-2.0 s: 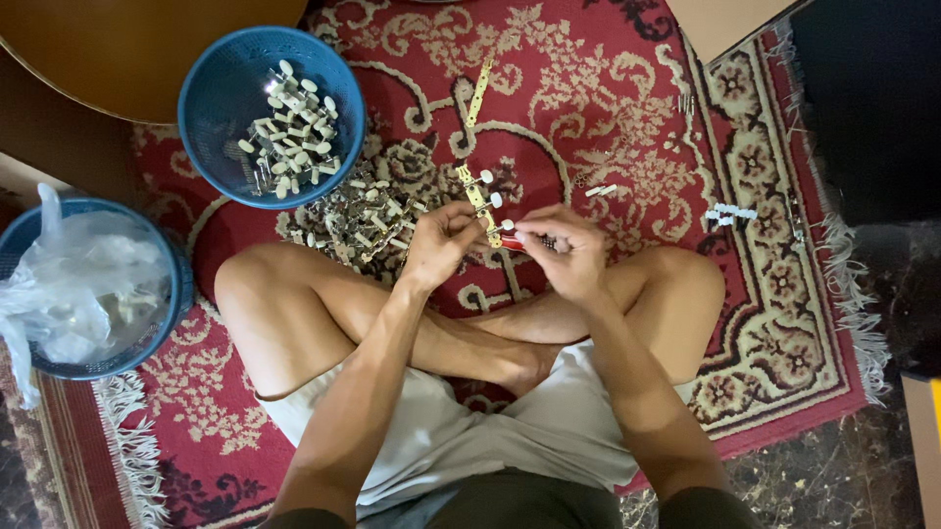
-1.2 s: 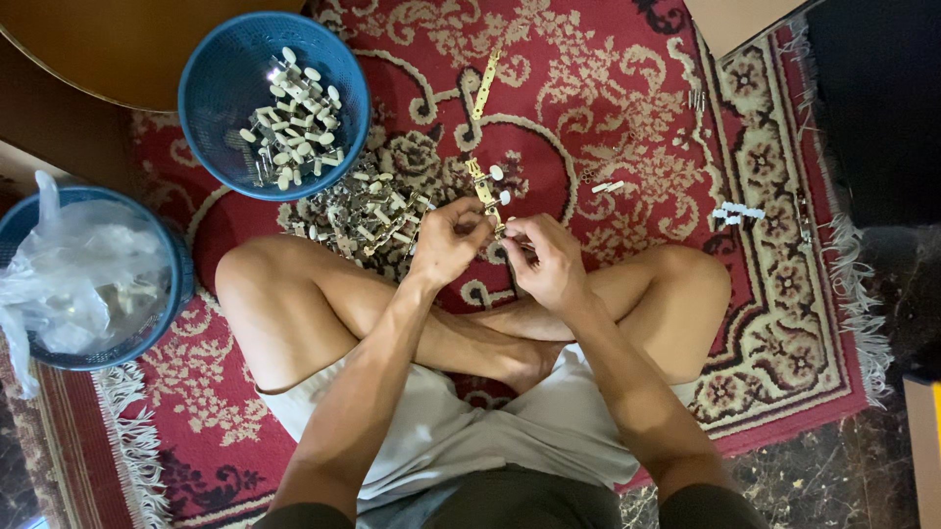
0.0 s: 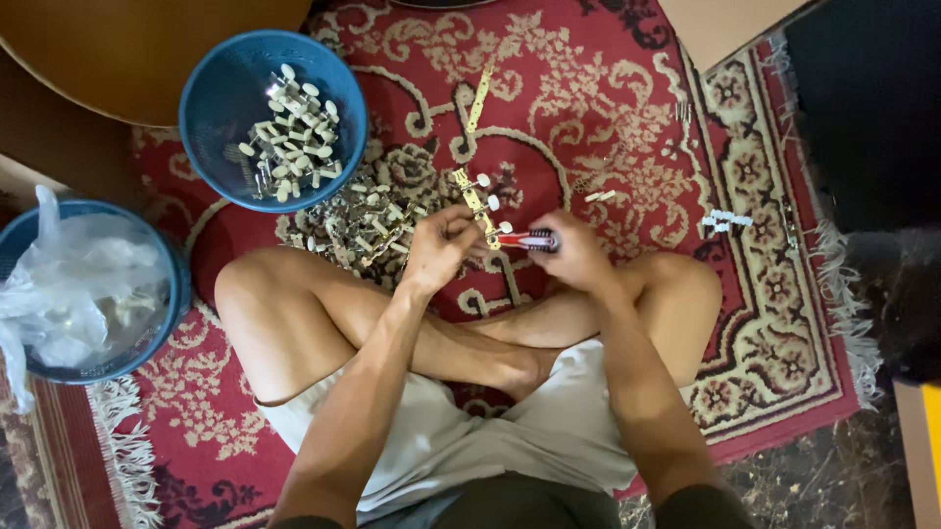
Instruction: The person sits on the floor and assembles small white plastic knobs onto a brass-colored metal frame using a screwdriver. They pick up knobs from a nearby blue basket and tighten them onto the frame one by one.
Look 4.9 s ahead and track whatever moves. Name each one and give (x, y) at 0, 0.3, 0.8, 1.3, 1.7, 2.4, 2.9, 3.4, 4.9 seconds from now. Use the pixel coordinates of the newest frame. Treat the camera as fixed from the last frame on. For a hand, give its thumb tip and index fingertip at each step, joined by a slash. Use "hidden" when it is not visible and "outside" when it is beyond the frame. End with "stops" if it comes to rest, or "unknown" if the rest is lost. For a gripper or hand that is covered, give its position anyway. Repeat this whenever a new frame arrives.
stars-and-stripes screwdriver: (526, 240) (576, 216) (546, 230) (542, 231) (537, 229) (500, 212) (511, 213) (540, 183) (550, 212)
right hand: (532, 255)/(535, 229) (572, 224)/(601, 189) (539, 242)/(565, 208) (536, 242)/(560, 211) (533, 242)/(556, 205) (510, 213)/(499, 180) (518, 218)/(521, 192) (565, 185)/(574, 162) (560, 270)/(570, 262)

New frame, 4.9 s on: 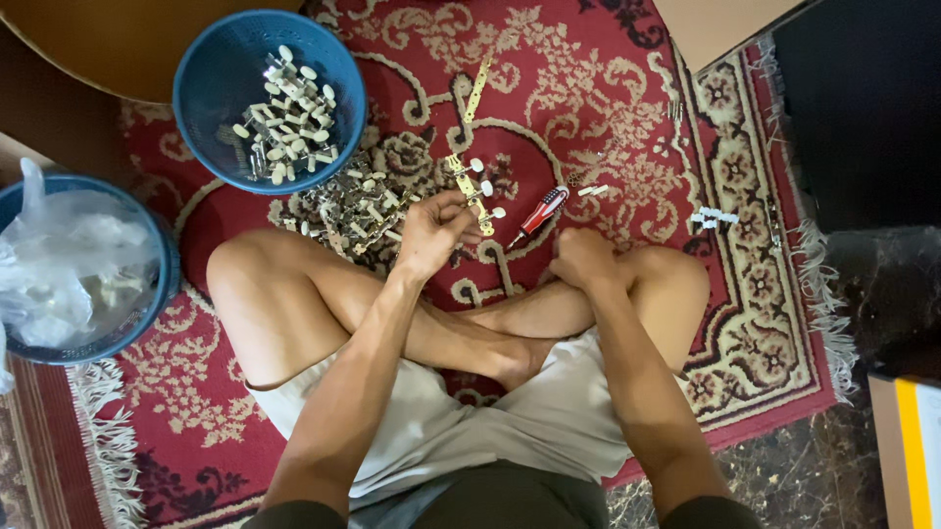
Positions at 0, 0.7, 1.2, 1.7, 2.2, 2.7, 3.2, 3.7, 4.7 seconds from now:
brass tuner frame with white knobs: (472, 195) (483, 197) stops
left hand: (477, 211)/(474, 206) (489, 220)/(487, 212) (490, 228)/(491, 218) (485, 227)/(487, 215) (485, 227)/(489, 216) (487, 228)/(490, 216) (487, 229)/(492, 217) (491, 232)/(492, 220) (485, 224)/(492, 215)
right hand: (552, 265)/(563, 258) (501, 233)/(496, 234) (499, 242)/(499, 237) (510, 241)/(512, 234) (507, 241)/(507, 234) (497, 240)/(499, 238) (497, 239)/(497, 237) (498, 244)/(503, 240) (508, 239)/(512, 223)

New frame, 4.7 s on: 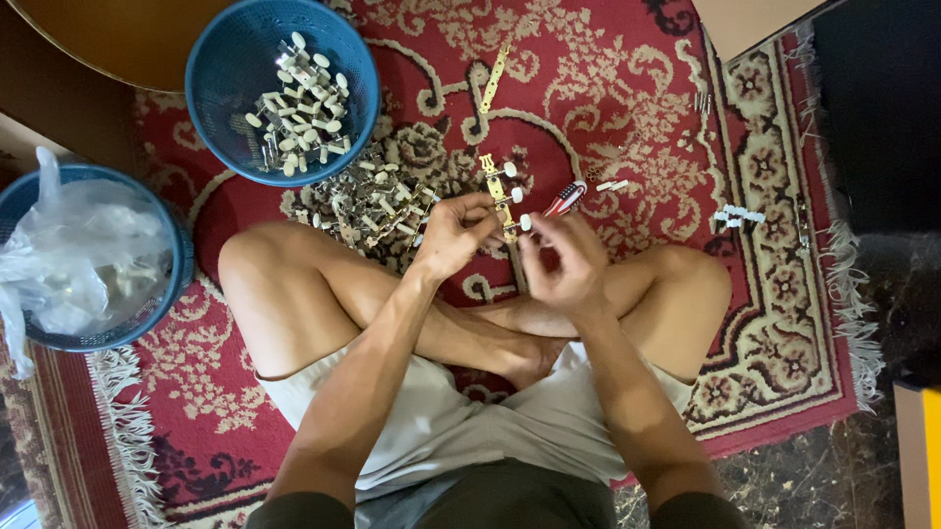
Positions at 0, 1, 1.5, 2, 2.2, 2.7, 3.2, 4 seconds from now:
stars-and-stripes screwdriver: (563, 201) (566, 176) (534, 182) (532, 184) (532, 184) (535, 186) (533, 203) (536, 215)
right hand: (522, 237)/(527, 220) (571, 176)/(606, 126) (539, 190)/(558, 140) (536, 191)/(553, 144) (540, 192)/(557, 145) (540, 194)/(557, 147) (534, 214)/(546, 170) (548, 226)/(552, 194)

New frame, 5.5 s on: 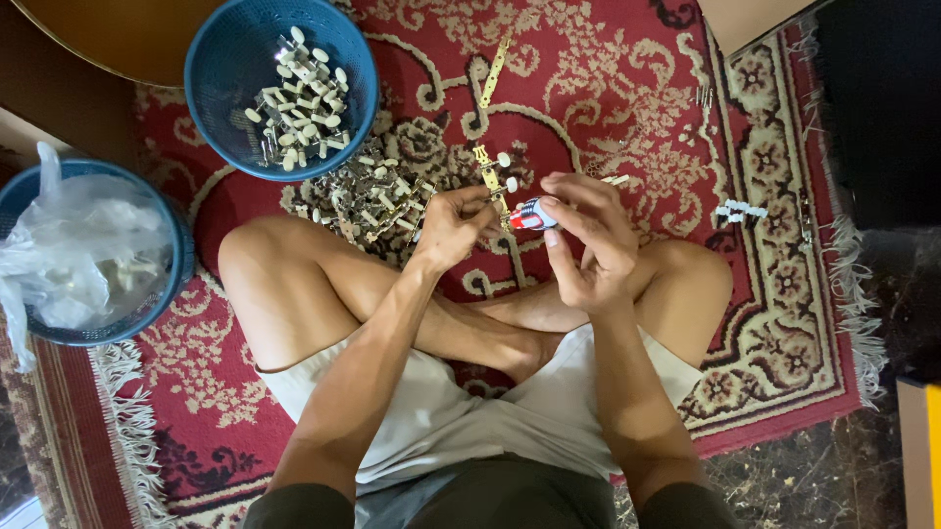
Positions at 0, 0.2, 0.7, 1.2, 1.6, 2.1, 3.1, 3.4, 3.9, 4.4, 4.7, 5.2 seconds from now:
right hand: (546, 227)/(540, 202) (533, 227)/(540, 204) (547, 224)/(539, 199) (537, 230)/(535, 205) (537, 228)/(534, 204) (532, 229)/(539, 203) (530, 230)/(537, 208) (524, 233)/(536, 208) (531, 238)/(538, 209) (539, 233)/(542, 208) (531, 233)/(543, 210) (541, 235)/(538, 204)

